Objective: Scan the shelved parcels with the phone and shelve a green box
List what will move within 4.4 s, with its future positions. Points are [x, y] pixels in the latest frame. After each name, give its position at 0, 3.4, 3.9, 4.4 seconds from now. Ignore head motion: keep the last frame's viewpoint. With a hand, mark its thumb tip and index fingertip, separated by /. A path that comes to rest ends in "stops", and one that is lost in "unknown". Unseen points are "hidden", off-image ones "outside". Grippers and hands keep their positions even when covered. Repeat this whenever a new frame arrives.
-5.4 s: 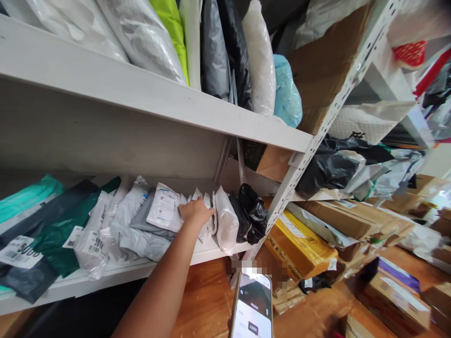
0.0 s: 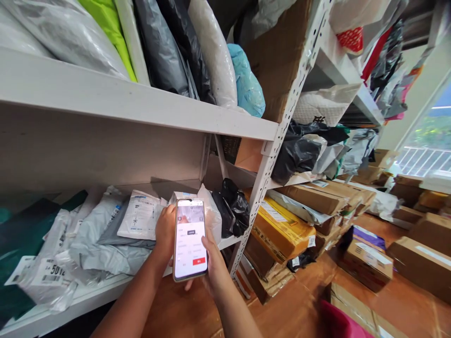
smartphone: [190, 238] [215, 237] stops
plump white parcel: [211, 210] [207, 197] stops
left hand: [181, 214]/[184, 218] [202, 222]/[197, 221] stops
right hand: [201, 236]/[196, 218] [235, 228]/[215, 218] [236, 228]/[216, 219] [236, 231]/[219, 219]

